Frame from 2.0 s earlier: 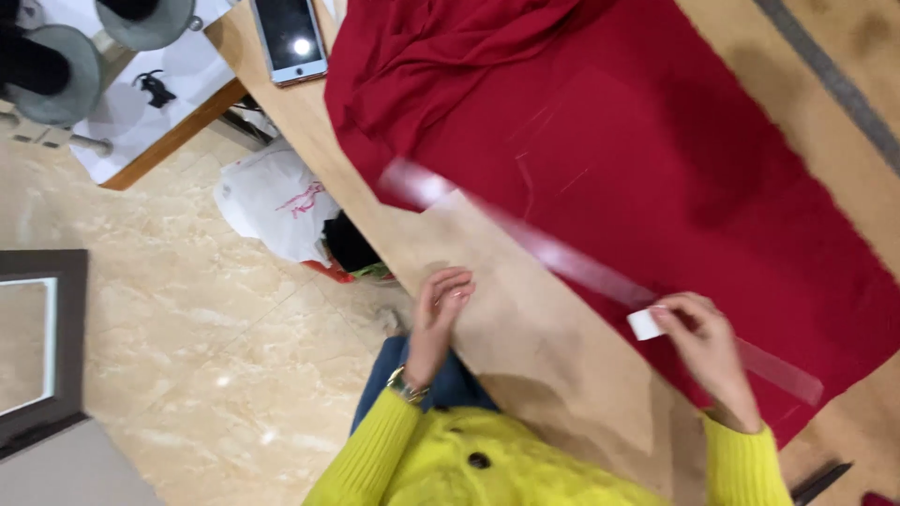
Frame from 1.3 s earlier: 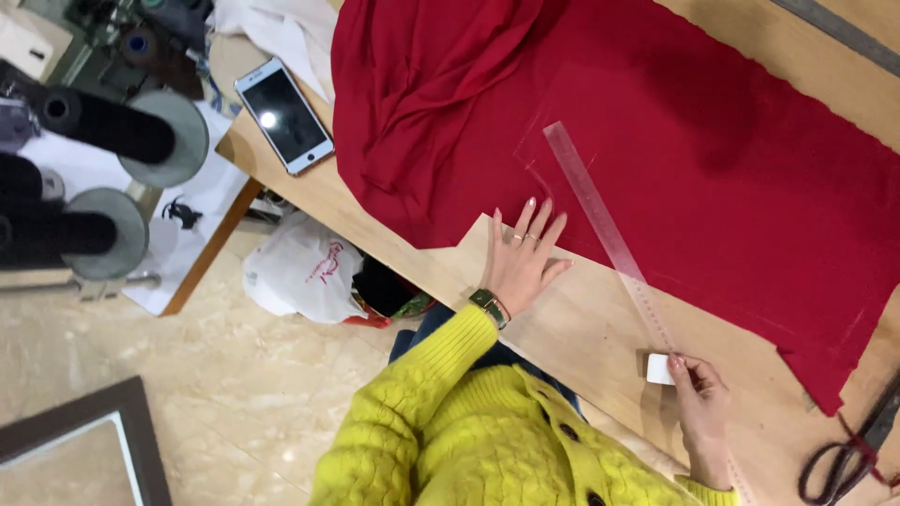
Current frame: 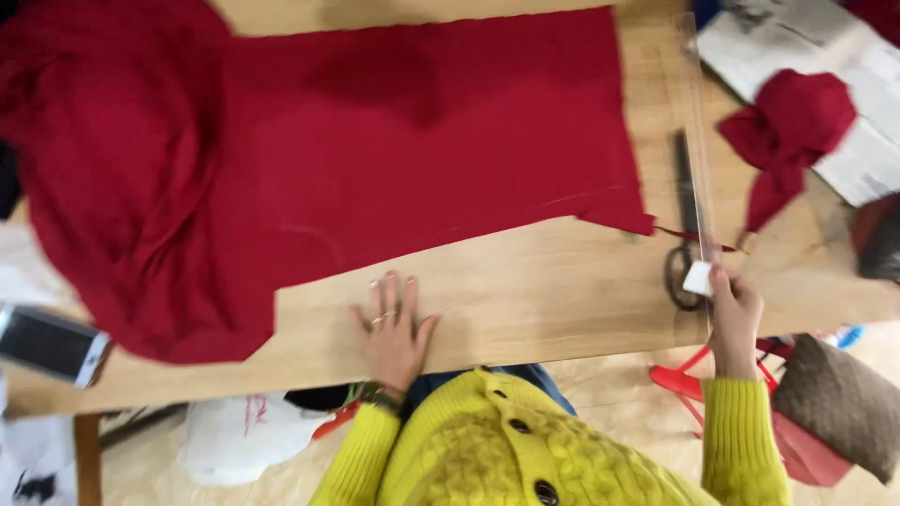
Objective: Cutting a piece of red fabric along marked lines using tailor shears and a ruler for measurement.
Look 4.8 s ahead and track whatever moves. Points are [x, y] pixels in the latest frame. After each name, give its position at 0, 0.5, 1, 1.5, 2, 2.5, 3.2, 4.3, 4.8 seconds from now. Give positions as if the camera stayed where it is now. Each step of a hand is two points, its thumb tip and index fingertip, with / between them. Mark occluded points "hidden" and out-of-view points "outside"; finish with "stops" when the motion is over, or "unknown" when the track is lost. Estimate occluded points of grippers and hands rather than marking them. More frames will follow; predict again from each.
clear plastic ruler: [700, 211] [786, 177] [762, 166] stops
white tailor's chalk: [699, 278] [796, 232] [841, 253] [841, 253] [841, 253] [841, 253] [841, 253] [841, 253] hidden
black tailor shears: [689, 232] [689, 232] [689, 232] [697, 225] [697, 225] [732, 220] [732, 234] [794, 283] [489, 354]
left hand: [436, 316]/[410, 279] [420, 317]/[399, 287] [424, 316]/[398, 291] [423, 315]/[400, 294] [419, 313]/[398, 292] [419, 315]/[399, 296] [429, 311]/[423, 293] [498, 303]/[497, 287] [352, 338]/[338, 320]
right hand: [717, 271]/[706, 273] [814, 222]/[804, 233] [829, 242]/[852, 239] [708, 267]/[718, 243] [698, 287]/[716, 256] [725, 267]/[754, 241] [739, 277]/[774, 247] [785, 348]/[800, 306] [529, 374]/[497, 380]

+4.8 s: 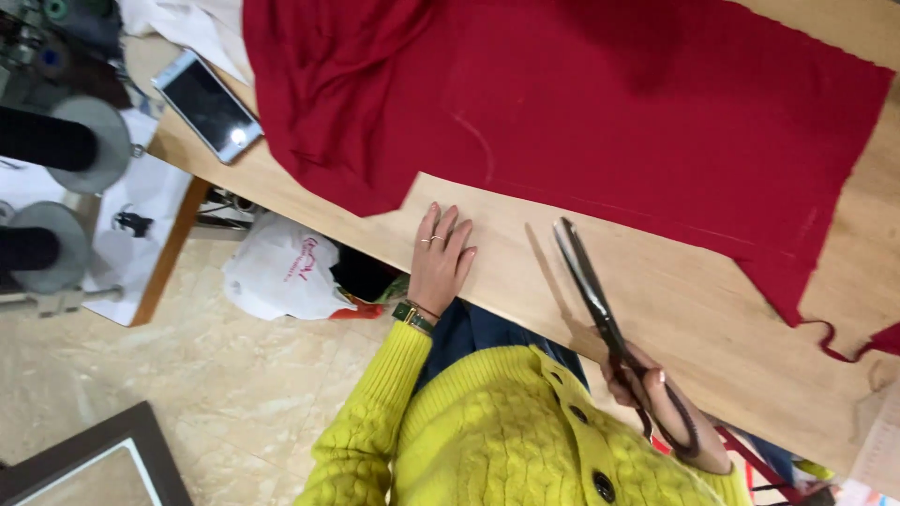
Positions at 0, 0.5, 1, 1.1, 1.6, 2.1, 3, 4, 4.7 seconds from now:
black tailor shears: [609, 330] [526, 330] [511, 311] [505, 304] [489, 282] [499, 300] [489, 274] [509, 260] [524, 253]
left hand: [474, 247]/[469, 224] [503, 188]/[502, 133] [465, 233]/[461, 182] [466, 237]/[467, 188] [471, 233]/[477, 189] [470, 227]/[476, 187] [473, 228]/[478, 186] stops
right hand: [654, 369]/[590, 358] [536, 356]/[502, 326] [523, 318]/[483, 294] [532, 300]/[464, 311] [491, 284]/[469, 277] [505, 302]/[471, 292] [484, 270]/[473, 268] [501, 245]/[482, 255] [513, 242]/[499, 241]

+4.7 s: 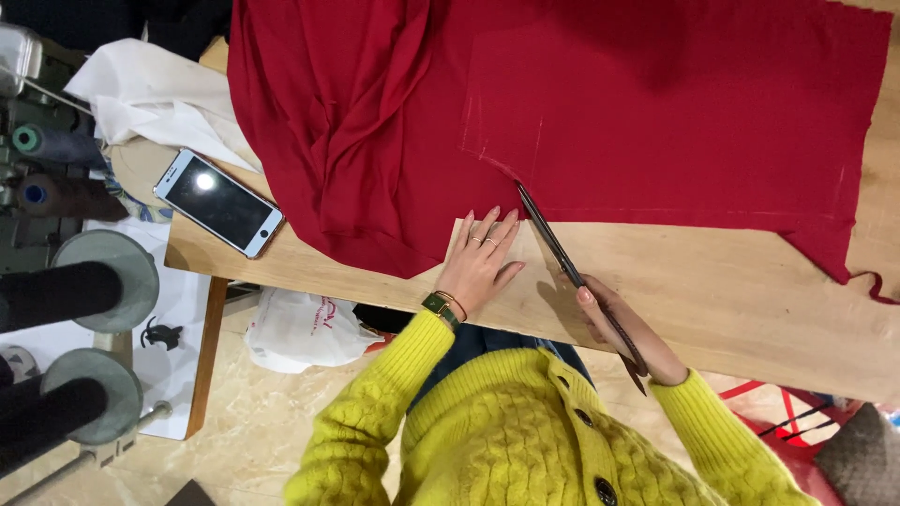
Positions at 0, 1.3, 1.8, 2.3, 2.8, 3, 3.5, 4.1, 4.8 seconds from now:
black tailor shears: [572, 274] [587, 218] [582, 207] [575, 195] [567, 186] [562, 186] [559, 188] [590, 232] [584, 300]
left hand: [525, 262]/[520, 221] [525, 262]/[518, 223] [524, 262]/[521, 224] [524, 262]/[520, 224] [524, 262]/[520, 223] [524, 262]/[519, 223] [524, 262]/[519, 221] [439, 180]/[429, 153] [447, 202]/[420, 185]
right hand: [583, 283]/[558, 277] [597, 217]/[562, 226] [593, 217]/[569, 220] [581, 199]/[563, 202] [569, 191]/[555, 197] [566, 189]/[552, 194] [561, 193]/[548, 197] [606, 248]/[573, 235] [609, 313]/[565, 312]

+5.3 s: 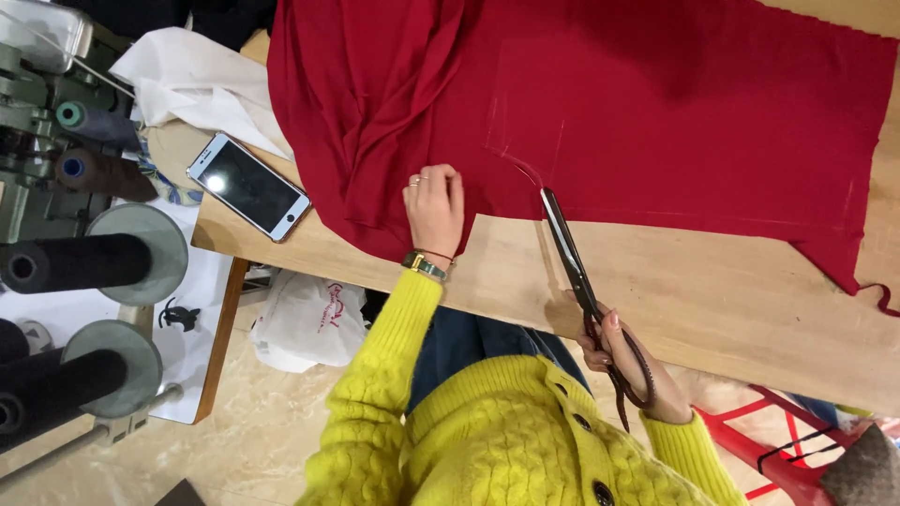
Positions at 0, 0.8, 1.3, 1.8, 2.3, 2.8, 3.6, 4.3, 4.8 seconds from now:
black tailor shears: [586, 298] [562, 287] [537, 258] [510, 234] [509, 261] [493, 244] [496, 234] [495, 232] [497, 212]
left hand: [455, 177]/[454, 180] [482, 175]/[492, 142] [496, 174]/[490, 140] [490, 167]/[488, 139] [479, 174]/[492, 140] [479, 171]/[491, 136] [479, 170]/[487, 135] [490, 146]/[492, 141] [489, 147]/[491, 142]
right hand: [606, 310]/[567, 319] [599, 285]/[543, 296] [571, 255]/[517, 263] [524, 241]/[493, 244] [532, 265]/[485, 264] [515, 247]/[471, 246] [500, 238]/[471, 245] [501, 237]/[472, 244] [498, 222]/[475, 231]

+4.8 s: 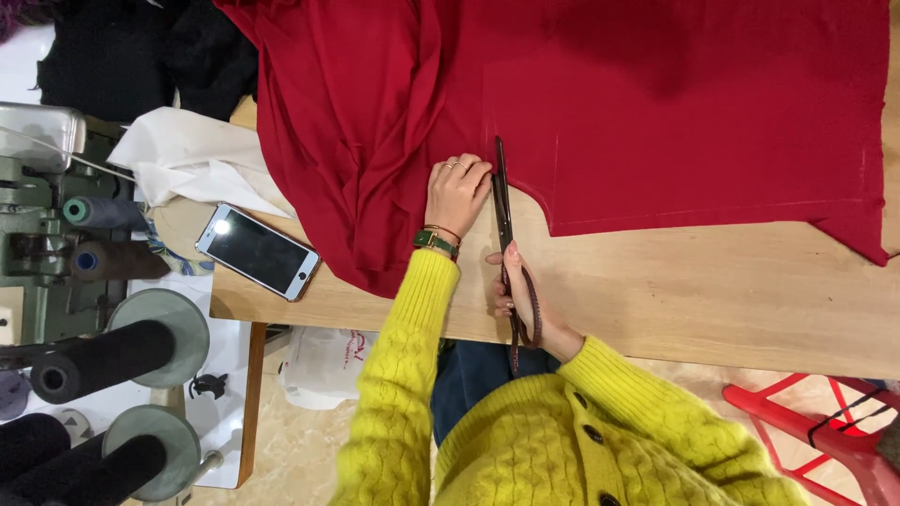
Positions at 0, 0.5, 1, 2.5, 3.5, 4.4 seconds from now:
black tailor shears: [506, 239] [511, 232] [511, 218] [504, 177] [499, 174] [498, 164]
right hand: [509, 250]/[487, 260] [514, 236]/[494, 256] [520, 222]/[497, 249] [514, 179]/[490, 213] [510, 173]/[482, 209] [504, 159]/[480, 199]

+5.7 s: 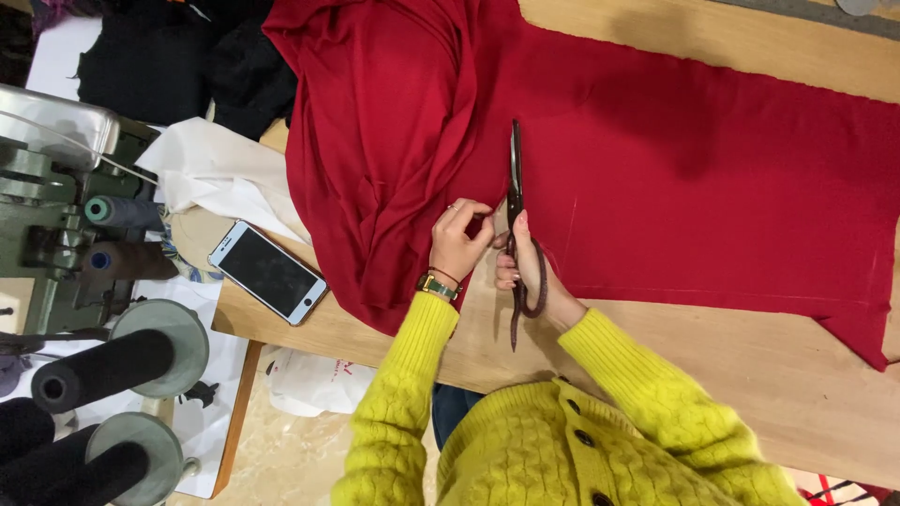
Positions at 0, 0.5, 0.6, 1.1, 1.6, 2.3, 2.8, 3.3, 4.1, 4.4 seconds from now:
black tailor shears: [515, 214] [639, 300] [673, 332] [647, 396] [751, 456] outside outside outside outside [865, 414]
large red fabric: [577, 190] [573, 190] [572, 188] [575, 181] [598, 184] [658, 183] [658, 189] [668, 185] [672, 187] [671, 180]
left hand: [488, 217]/[490, 212] [447, 193]/[443, 189] [446, 191]/[444, 187] [423, 187]/[412, 179] [580, 308]/[578, 293] [892, 390]/[899, 363] [874, 354]/[886, 351] [885, 356]/[895, 354] [887, 353]/outside [881, 351]/outside
right hand: [524, 213]/[496, 244] [662, 309]/[612, 315] [692, 349]/[635, 345] [670, 416]/[615, 394] [801, 477]/[714, 487] outside outside/[893, 429] outside outside [899, 428]/[830, 409]

